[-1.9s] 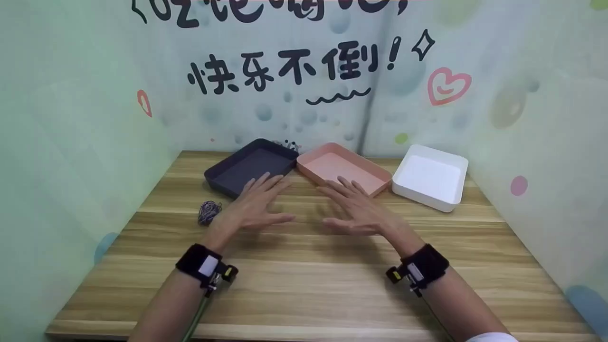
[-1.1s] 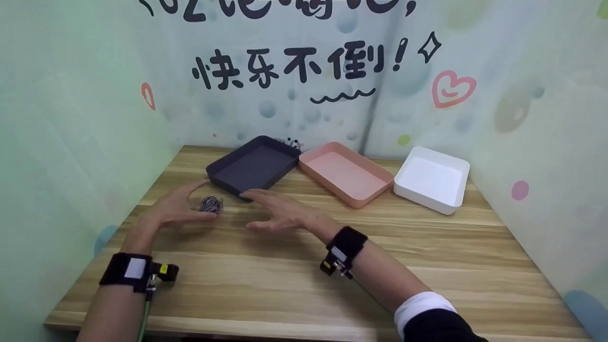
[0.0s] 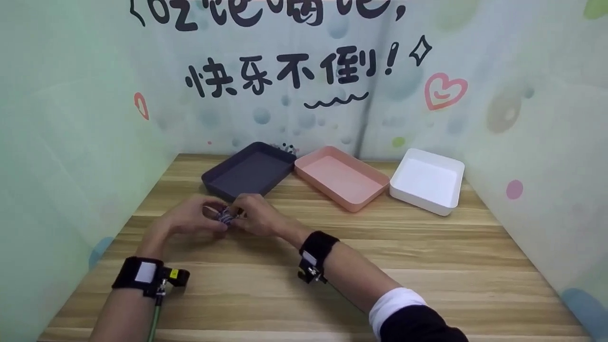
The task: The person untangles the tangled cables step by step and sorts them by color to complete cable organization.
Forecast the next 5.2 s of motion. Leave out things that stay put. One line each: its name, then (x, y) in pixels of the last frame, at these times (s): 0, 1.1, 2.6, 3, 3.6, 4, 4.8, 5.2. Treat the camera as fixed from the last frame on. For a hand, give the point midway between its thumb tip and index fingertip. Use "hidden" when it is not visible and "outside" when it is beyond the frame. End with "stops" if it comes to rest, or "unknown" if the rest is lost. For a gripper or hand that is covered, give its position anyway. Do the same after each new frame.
tangled bundle of colored cables: (225, 216) (325, 194) (322, 203) (317, 201) (302, 190) (296, 186) (308, 193) (307, 192)
left hand: (227, 213) (328, 186) (336, 196) (329, 195) (313, 183) (307, 177) (319, 182) (319, 184)
right hand: (231, 212) (331, 194) (334, 194) (342, 189) (361, 179) (363, 176) (335, 198) (336, 198)

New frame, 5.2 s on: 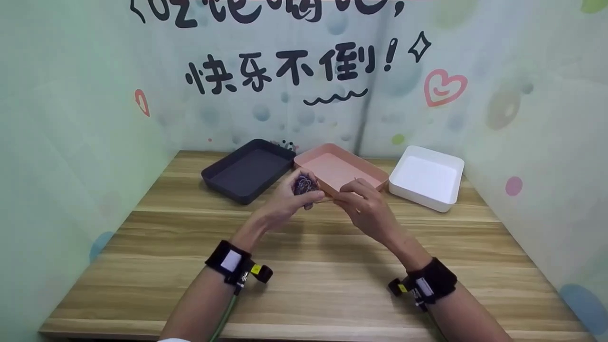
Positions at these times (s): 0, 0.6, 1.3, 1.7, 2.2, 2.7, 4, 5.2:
tangled bundle of colored cables: (304, 187) (293, 178) (286, 175) (286, 176) (281, 173) (263, 169) (284, 184) (300, 185)
thin dark red cable: (330, 199) (331, 194) (335, 186) (338, 183) (341, 179) (373, 150) (404, 178) (407, 186)
left hand: (316, 179) (306, 170) (299, 167) (299, 167) (292, 163) (275, 159) (288, 164) (303, 172)
right hand: (334, 193) (344, 187) (357, 180) (364, 175) (372, 172) (398, 158) (409, 162) (308, 179)

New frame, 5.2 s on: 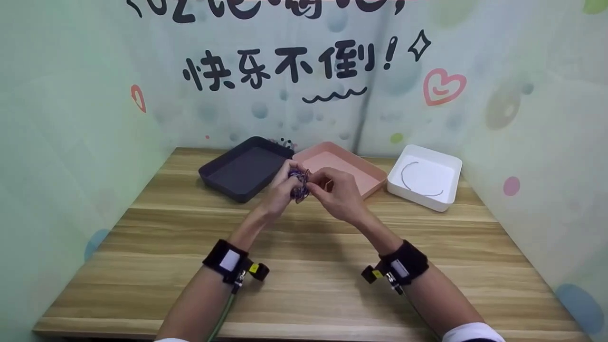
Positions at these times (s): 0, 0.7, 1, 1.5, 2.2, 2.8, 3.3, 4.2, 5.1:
tangled bundle of colored cables: (299, 183) (288, 174) (281, 171) (274, 169) (275, 169) (270, 166) (279, 169) (272, 167) (267, 166)
thin dark red cable: hidden (310, 187) (312, 182) (319, 172) (322, 176) (320, 177) (318, 178) (318, 184) (375, 153)
left hand: (302, 170) (299, 163) (293, 157) (285, 153) (289, 156) (283, 154) (292, 158) (285, 155) (280, 153)
right hand: (307, 177) (319, 173) (322, 171) (339, 160) (346, 160) (342, 163) (317, 173) (326, 180) (382, 153)

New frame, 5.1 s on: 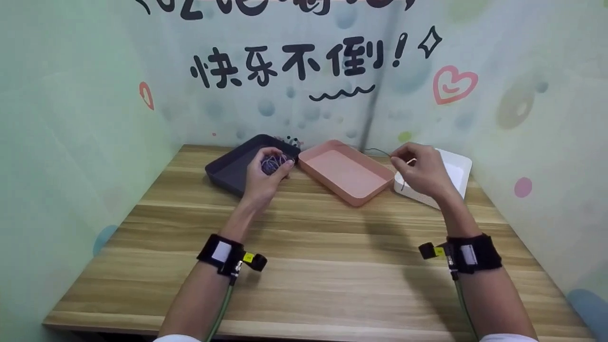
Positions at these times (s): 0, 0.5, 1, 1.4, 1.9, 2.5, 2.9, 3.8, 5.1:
tangled bundle of colored cables: (273, 164) (280, 167) (286, 169) (289, 171) (293, 174) (303, 180) (302, 179) (295, 178) (282, 168)
thin dark red cable: (383, 152) (435, 146) (428, 162) (417, 170) (415, 171) stops
left hand: (286, 151) (294, 153) (300, 158) (303, 159) (308, 162) (315, 170) (316, 173) (309, 173) (298, 160)
right hand: (390, 152) (435, 146) (436, 163) (427, 166) (385, 139) (314, 164) (315, 168) (348, 162) (352, 170)

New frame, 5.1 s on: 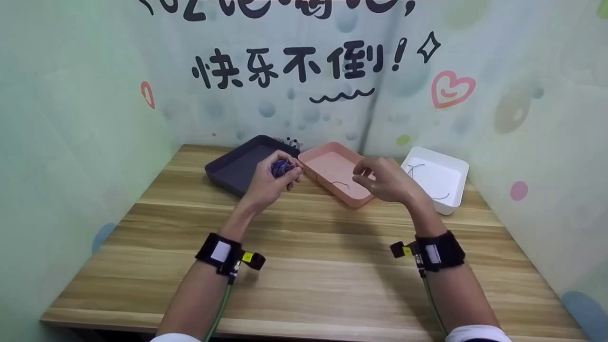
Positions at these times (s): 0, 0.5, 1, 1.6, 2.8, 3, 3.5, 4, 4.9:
tangled bundle of colored cables: (282, 169) (292, 175) (291, 176) (287, 174) (292, 179) (295, 185) (297, 186) (297, 185) (290, 179)
thin dark red cable: (327, 182) (318, 180) (327, 174) (399, 139) (435, 175) (436, 176) stops
left hand: (298, 161) (307, 168) (306, 170) (303, 169) (307, 173) (301, 164) (300, 164) (299, 163) (303, 167)
right hand: (351, 172) (322, 178) (340, 171) (398, 143) (434, 162) (411, 151) (345, 163) (306, 184) (318, 181)

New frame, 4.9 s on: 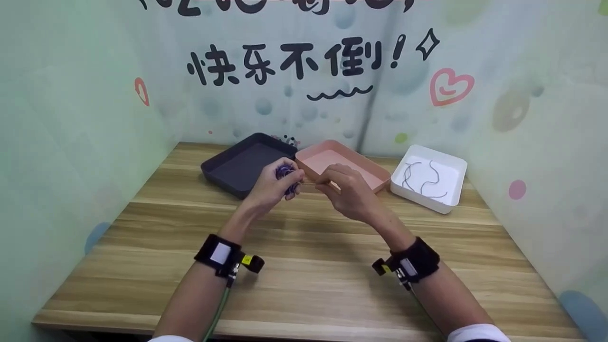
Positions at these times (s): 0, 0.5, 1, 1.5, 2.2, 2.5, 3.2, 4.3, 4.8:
tangled bundle of colored cables: (287, 178) (287, 177) (287, 174) (283, 172) (289, 175) (290, 178) (266, 164) stops
thin white cable: (310, 183) (321, 173) (327, 170) (332, 168) (335, 164) (336, 167) (332, 154) (325, 154) (327, 152)
left hand: (300, 166) (302, 165) (302, 163) (298, 167) (301, 173) (302, 179) (281, 159) stops
right hand: (316, 180) (339, 168) (349, 164) (357, 161) (366, 155) (371, 155) (381, 151) (360, 153) (368, 152)

